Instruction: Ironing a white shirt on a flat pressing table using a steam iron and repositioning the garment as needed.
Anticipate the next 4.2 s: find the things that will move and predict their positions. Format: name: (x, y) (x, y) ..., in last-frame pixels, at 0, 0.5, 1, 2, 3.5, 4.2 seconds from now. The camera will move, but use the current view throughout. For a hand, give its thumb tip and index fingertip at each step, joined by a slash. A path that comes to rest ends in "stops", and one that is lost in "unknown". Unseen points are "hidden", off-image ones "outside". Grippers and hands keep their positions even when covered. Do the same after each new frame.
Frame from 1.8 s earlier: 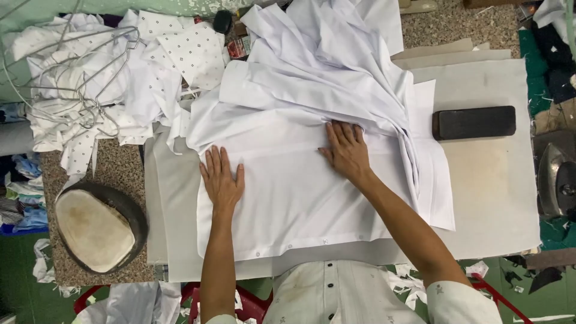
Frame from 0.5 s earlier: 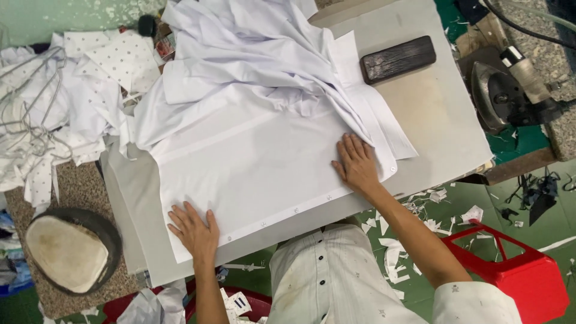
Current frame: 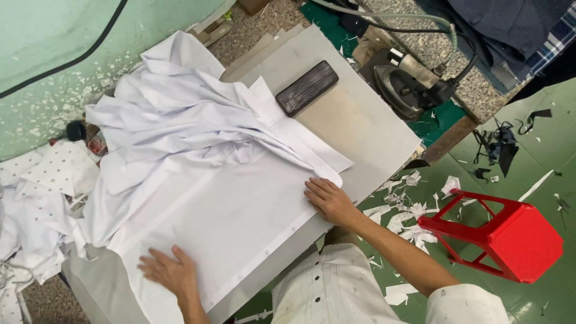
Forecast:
white shirt: (212, 171) (199, 164) stops
steam iron: (407, 86) (407, 86) (401, 86) (172, 278) (263, 193) (220, 232)
black rectangular pressing block: (307, 88) (306, 85) (297, 139) (147, 321) outside outside
left hand: (175, 249)/(148, 251) (312, 102)/(308, 75) (302, 159)/(293, 136) (169, 312)/(143, 316) (218, 228)/(200, 215) (174, 285)/(147, 293)
right hand: (309, 200)/(305, 193) (411, 111)/(434, 77) (394, 79)/(404, 62) (163, 292)/(156, 270) (292, 206)/(264, 192) (207, 242)/(209, 221)

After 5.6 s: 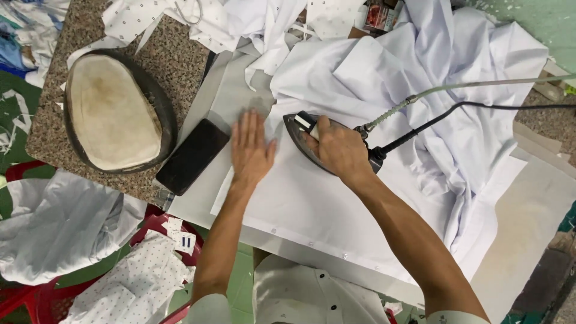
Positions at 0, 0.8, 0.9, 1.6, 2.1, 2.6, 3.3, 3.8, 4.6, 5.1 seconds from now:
steam iron: (324, 142) (324, 147) (324, 147) (266, 126) (272, 133) (272, 132) (249, 128) (239, 124) (414, 189) (329, 187)
black rectangular pressing block: (193, 157) (308, 207) (303, 215) (303, 215) (303, 215) (302, 207) (283, 193) (287, 193) (312, 150) (280, 126)
left hand: (276, 137)/(261, 115) (318, 223)/(311, 202) (301, 202)/(286, 179) (257, 180)/(226, 165) (254, 182)/(224, 166) (315, 212)/(319, 198) (300, 205)/(297, 181) (300, 204)/(301, 184) (320, 165)/(335, 152) (278, 188)/(270, 164)
right hand: (307, 137)/(326, 132) (305, 139)/(323, 129) (306, 140)/(322, 128) (247, 127)/(266, 115) (252, 130)/(271, 122) (253, 131)/(265, 114) (233, 125)/(251, 114) (221, 120)/(240, 108) (414, 191)/(446, 177) (305, 194)/(324, 179)

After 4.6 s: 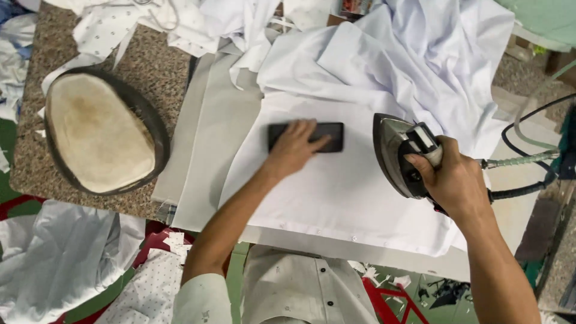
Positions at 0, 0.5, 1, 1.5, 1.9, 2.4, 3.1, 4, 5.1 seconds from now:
steam iron: (412, 157) (330, 170) (377, 220) (418, 230) (362, 220) (237, 200) (338, 208) (404, 205) (259, 167)
black rectangular pressing block: (306, 138) (272, 118) (272, 118) (272, 118) (272, 118) (272, 118) (272, 118) (266, 132) (214, 211)
left hand: (316, 151)/(329, 136) (279, 180)/(267, 157) (258, 192)/(233, 173) (256, 193)/(231, 174) (233, 201)/(209, 184) (214, 205)/(183, 201) (216, 204)/(184, 198) (285, 142)/(292, 117) (229, 220)/(222, 200)
right hand: (412, 159)/(440, 142) (308, 180)/(324, 163) (360, 234)/(368, 219) (403, 237)/(411, 222) (350, 227)/(358, 208) (221, 204)/(235, 184) (326, 213)/(339, 198) (398, 212)/(405, 192) (233, 173)/(250, 165)

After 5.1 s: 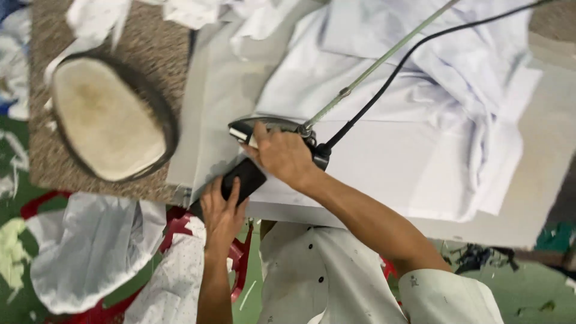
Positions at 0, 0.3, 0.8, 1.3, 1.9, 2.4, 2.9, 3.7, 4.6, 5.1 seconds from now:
steam iron: (272, 140) (354, 156) (431, 165) (366, 164) (324, 171) (368, 178) (401, 184) (520, 196) (569, 185) (569, 185)
black rectangular pressing block: (230, 189) (272, 161) (341, 152) (242, 169) (245, 169) (275, 182) (305, 180) (393, 183) (393, 172) (251, 142)
left hand: (246, 197)/(238, 178) (289, 173)/(288, 152) (352, 166)/(362, 145) (251, 176)/(240, 162) (266, 175)/(249, 161) (275, 201)/(293, 166) (305, 200)/(328, 167) (401, 203)/(421, 174) (399, 191)/(422, 164) (265, 160)/(256, 129)
right hand: (246, 148)/(263, 138) (347, 155)/(368, 151) (452, 162)/(464, 161) (362, 185)/(367, 157) (312, 197)/(320, 179) (360, 203)/(378, 188) (401, 207)/(420, 197) (560, 207)/(574, 194) outside (404, 209)/(406, 198)

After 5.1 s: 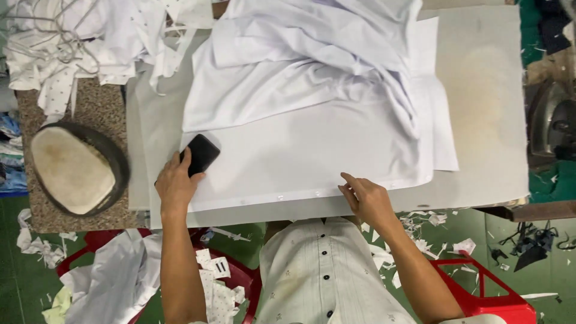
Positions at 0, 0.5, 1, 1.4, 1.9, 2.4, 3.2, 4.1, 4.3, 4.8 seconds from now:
steam iron: (556, 121) (556, 121) (556, 121) (556, 121) (556, 121) (543, 129) (556, 137) (195, 138) (194, 136) (277, 144)
black rectangular pressing block: (191, 162) (145, 171) stops
left hand: (201, 173)/(188, 149) (153, 178)/(138, 168) (113, 181)/(96, 178) (211, 128)/(210, 125) (278, 145)/(263, 119) (374, 172)/(363, 144) (249, 138)/(235, 129) (223, 178)/(198, 168) (222, 177)/(195, 167) (220, 181)/(192, 169)
right hand: (344, 188)/(342, 177) (301, 204)/(298, 194) (300, 208)/(297, 198) (302, 212)/(299, 202) (408, 198)/(411, 187) (573, 147)/outside (572, 123)/(572, 131) (163, 143)/(170, 122) (160, 136)/(177, 125) (253, 136)/(270, 130)

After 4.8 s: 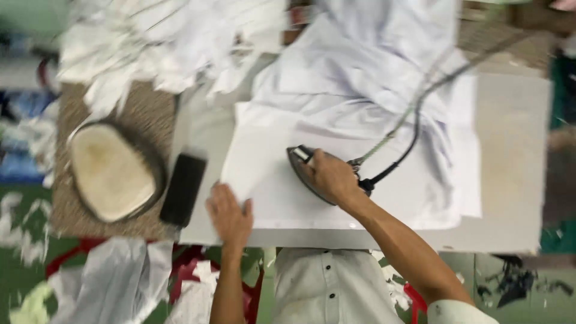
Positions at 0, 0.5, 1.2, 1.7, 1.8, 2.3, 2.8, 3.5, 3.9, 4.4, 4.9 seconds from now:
white shirt: (360, 117) (360, 117) (360, 117) (360, 117) (360, 117) (360, 117) (357, 125) (366, 127) (344, 127) (362, 89) (376, 106)
steam iron: (320, 175) (562, 221) (575, 196) stops
oval padded pressing ham: (115, 171) (115, 171) (115, 171) (115, 171) (115, 171) (110, 167) (197, 251) (482, 289) outside outside outside
left hand: (251, 201)/(225, 185) (370, 204)/(359, 176) (413, 228)/(405, 199) (129, 221)/(117, 226) (119, 219)/(104, 227) (74, 184)/(80, 174) (139, 295)/(129, 271) (349, 230)/(334, 230) (252, 216)/(272, 200) (214, 122)/(207, 116) (387, 212)/(384, 195)
right hand: (303, 166)/(318, 162) outside (566, 217)/outside (428, 201)/(450, 191) (416, 205)/(438, 194) (437, 247)/(455, 243) (448, 206)/(479, 203) (516, 159)/(503, 181) (451, 222)/(437, 223) (568, 133)/(541, 134) (496, 165)/(479, 177)

